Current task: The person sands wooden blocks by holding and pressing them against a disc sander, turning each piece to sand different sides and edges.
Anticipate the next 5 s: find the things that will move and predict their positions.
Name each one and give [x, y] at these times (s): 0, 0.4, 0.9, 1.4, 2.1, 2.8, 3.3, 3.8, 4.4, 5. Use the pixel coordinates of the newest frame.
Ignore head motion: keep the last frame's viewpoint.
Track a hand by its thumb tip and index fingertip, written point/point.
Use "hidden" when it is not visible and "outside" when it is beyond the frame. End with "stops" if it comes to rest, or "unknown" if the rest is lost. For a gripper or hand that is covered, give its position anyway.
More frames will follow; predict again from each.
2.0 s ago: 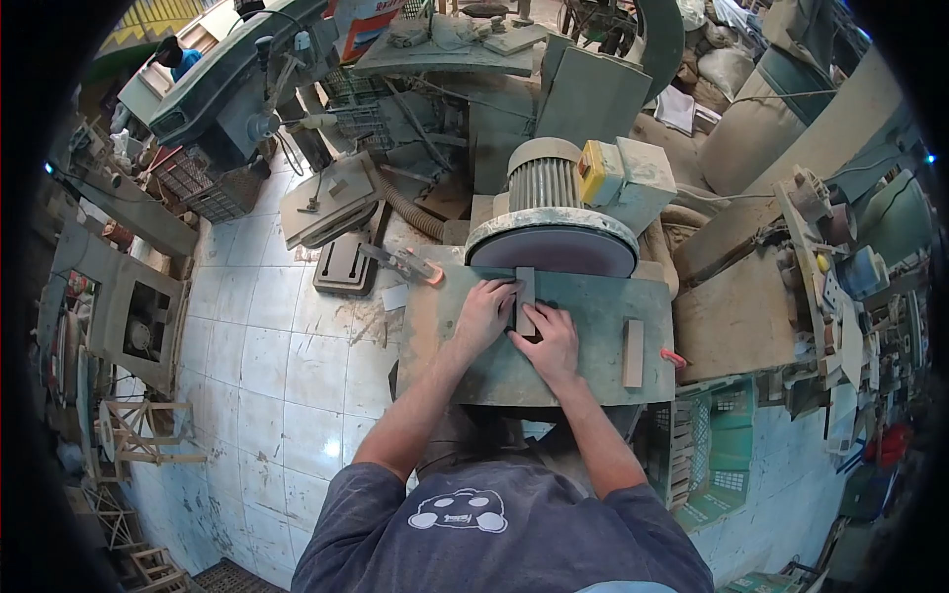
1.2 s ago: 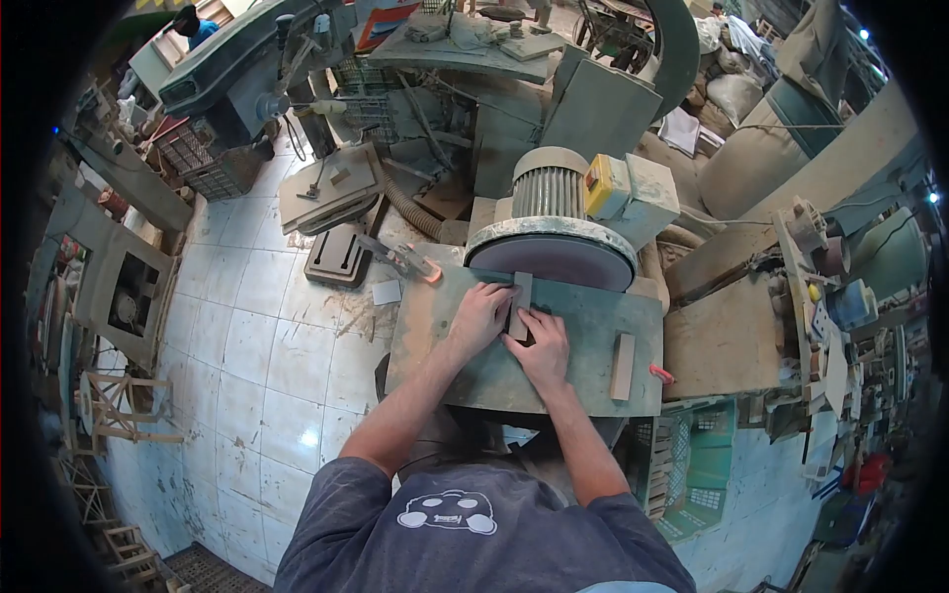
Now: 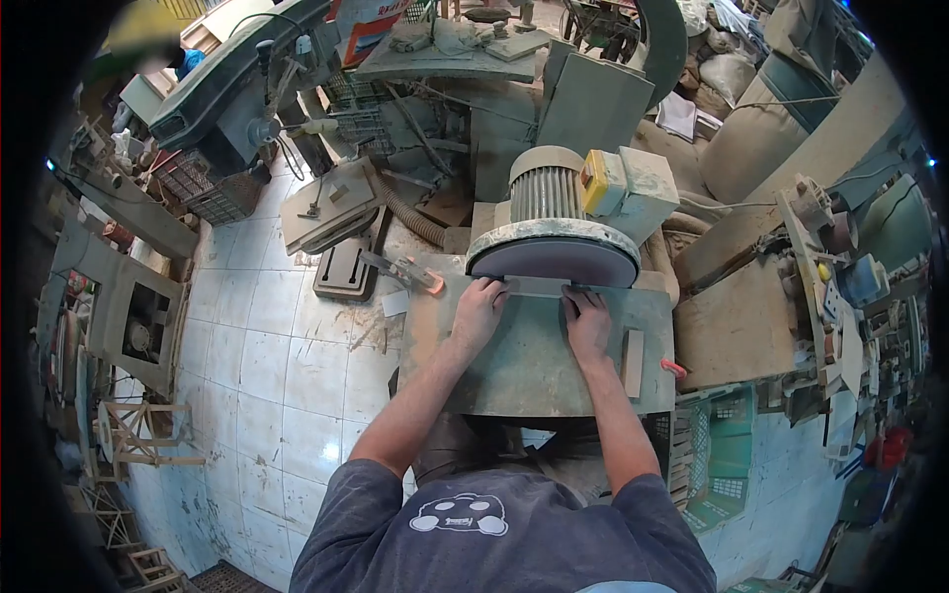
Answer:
rectangular wooden block: [535, 286] [527, 287] [530, 287] [530, 286] [527, 322] stops
left hand: [503, 296]/[506, 285] [495, 298]/[496, 290] [498, 297]/[496, 290] [500, 297]/[499, 290] [508, 311]/[513, 299] [514, 312]/[521, 296] unknown
right hand: [568, 301]/[566, 289] [561, 300]/[559, 290] [561, 300]/[559, 289] [563, 300]/[560, 289] [525, 363]/[536, 334] [519, 356]/[531, 322] stops

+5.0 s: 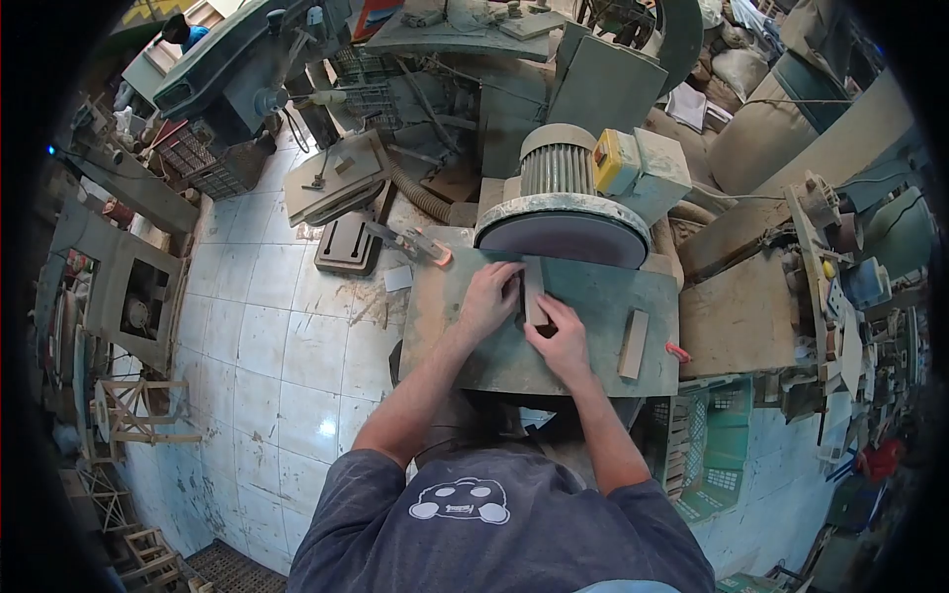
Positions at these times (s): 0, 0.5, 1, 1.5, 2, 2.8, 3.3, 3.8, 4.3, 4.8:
rectangular wooden block: [534, 291] [546, 275] [544, 262] [540, 263] [534, 261] [534, 296] [531, 284] [530, 285] [539, 292] [543, 263]
left hand: [514, 282]/[521, 263] [516, 282]/[517, 266] [511, 269]/[514, 258] [505, 272]/[507, 265] [501, 269]/[501, 264] [518, 283]/[528, 272] [514, 281]/[526, 268] [512, 282]/[523, 268] [520, 313]/[529, 289] [510, 271]/[512, 260]
right hand: [528, 326]/[540, 297] [579, 284]/[582, 274] [576, 277]/[575, 265] [572, 277]/[572, 267] [566, 276]/[565, 269] [524, 336]/[535, 301] [520, 325]/[530, 290] [521, 325]/[529, 290] [557, 303]/[560, 285] [574, 278]/[573, 265]

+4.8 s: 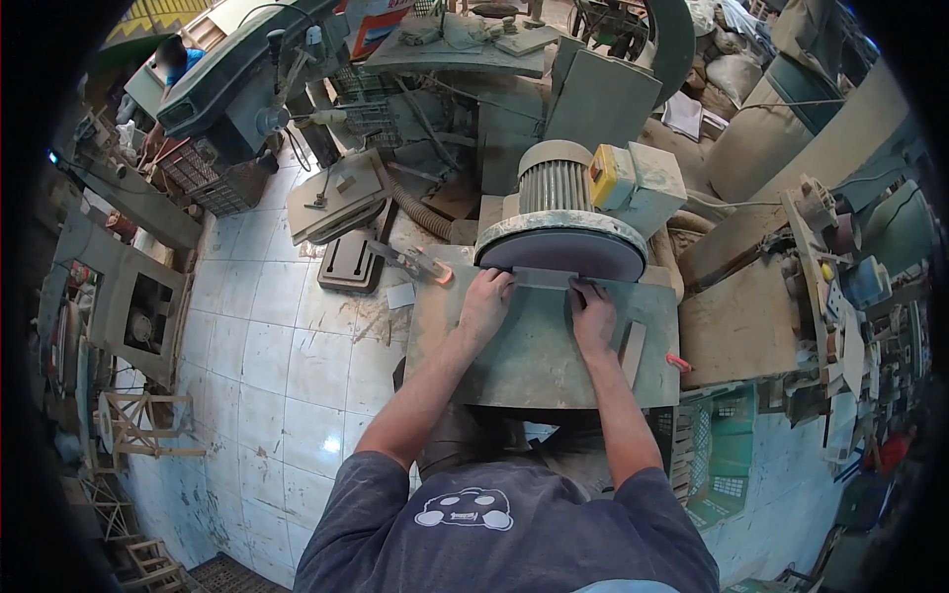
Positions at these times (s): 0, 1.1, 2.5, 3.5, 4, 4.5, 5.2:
rectangular wooden block: [543, 279] [529, 277] [530, 301] [534, 326] [540, 284] [537, 279] [535, 278]
left hand: [510, 287]/[511, 277] [496, 286]/[496, 279] [514, 298]/[523, 287] [526, 346]/[530, 319] [512, 292]/[513, 281] [507, 285]/[508, 279] [502, 286]/[502, 279]
right hand: [573, 292]/[572, 280] [558, 292]/[557, 280] [522, 340]/[531, 308] [545, 334]/[547, 307] [569, 300]/[570, 288] [569, 292]/[569, 282] [565, 291]/[563, 280]

